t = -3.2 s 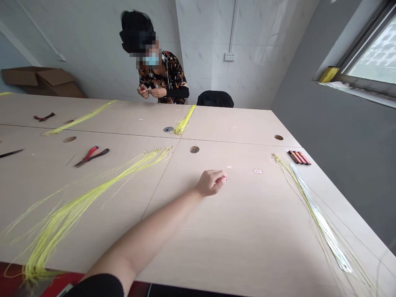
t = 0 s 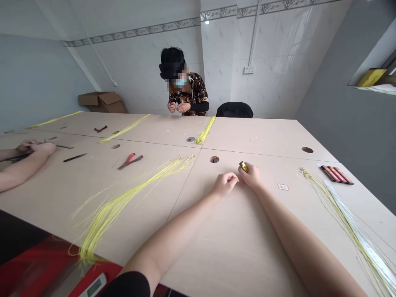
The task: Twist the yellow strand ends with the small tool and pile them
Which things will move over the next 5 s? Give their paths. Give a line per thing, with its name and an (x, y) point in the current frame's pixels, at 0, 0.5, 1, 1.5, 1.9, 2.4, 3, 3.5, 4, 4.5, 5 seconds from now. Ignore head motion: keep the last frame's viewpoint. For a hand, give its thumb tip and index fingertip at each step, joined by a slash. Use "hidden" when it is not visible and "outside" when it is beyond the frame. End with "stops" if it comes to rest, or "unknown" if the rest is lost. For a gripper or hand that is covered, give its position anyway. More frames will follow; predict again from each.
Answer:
left hand: (235, 180)/(237, 184) (198, 166)/(198, 164) (191, 166)/(191, 166) (191, 165)/(191, 165) (192, 163)/(193, 164) (190, 164)/(189, 164) (190, 162)/(190, 162) (188, 164)/(191, 162) stops

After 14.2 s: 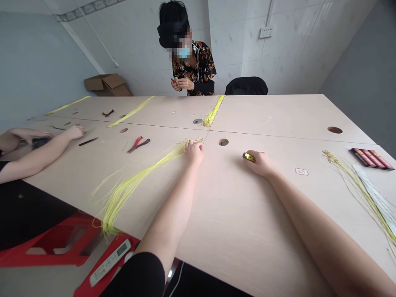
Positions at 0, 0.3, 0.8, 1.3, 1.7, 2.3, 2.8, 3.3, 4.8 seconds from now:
left hand: (200, 148)/(203, 147) (200, 148)/(201, 146) (200, 148)/(203, 147) (201, 148)/(203, 148) (200, 148)/(201, 148) (199, 148)/(201, 149) (202, 148)/(202, 147) (199, 147)/(202, 148) (195, 145)/(196, 142)

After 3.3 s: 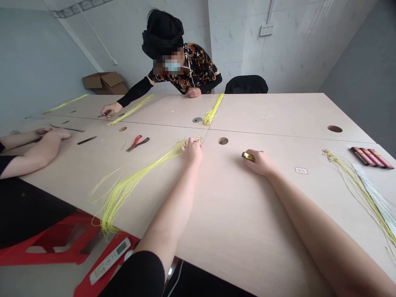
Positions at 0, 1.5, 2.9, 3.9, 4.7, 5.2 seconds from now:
small yellow and black tool: (248, 156) (248, 156) (248, 156) (248, 156) (248, 157) (261, 149)
thin yellow strand: hidden hidden hidden hidden (205, 138) (243, 159)
left hand: (198, 146)/(201, 147) (195, 144)/(195, 141) (198, 144)/(197, 145) (196, 144)/(196, 144) (205, 140)/(204, 142) (242, 157)/(243, 159)
right hand: (247, 161)/(247, 161) (247, 161)/(247, 161) (247, 161)/(247, 162) (247, 162)/(248, 162) (247, 161)/(247, 162) (251, 151)/(250, 153)

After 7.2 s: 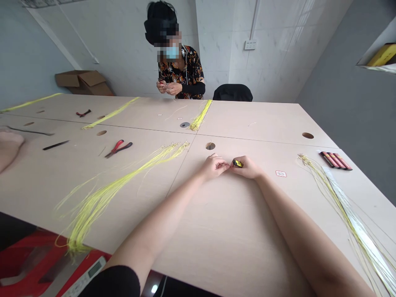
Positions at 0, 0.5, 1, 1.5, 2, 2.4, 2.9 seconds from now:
small yellow and black tool: (238, 163) (242, 159) (247, 155) (246, 155) (244, 156) (243, 157) (241, 157)
left hand: (229, 166)/(229, 168) (230, 171)/(233, 159) (231, 169)/(227, 145) (233, 172)/(232, 159) (233, 166)/(230, 168) (231, 164)/(228, 167) (230, 163)/(226, 168)
right hand: (232, 168)/(235, 171) (234, 165)/(234, 166) (236, 160)/(238, 162) (236, 161)/(237, 162) (233, 162)/(235, 164) stops

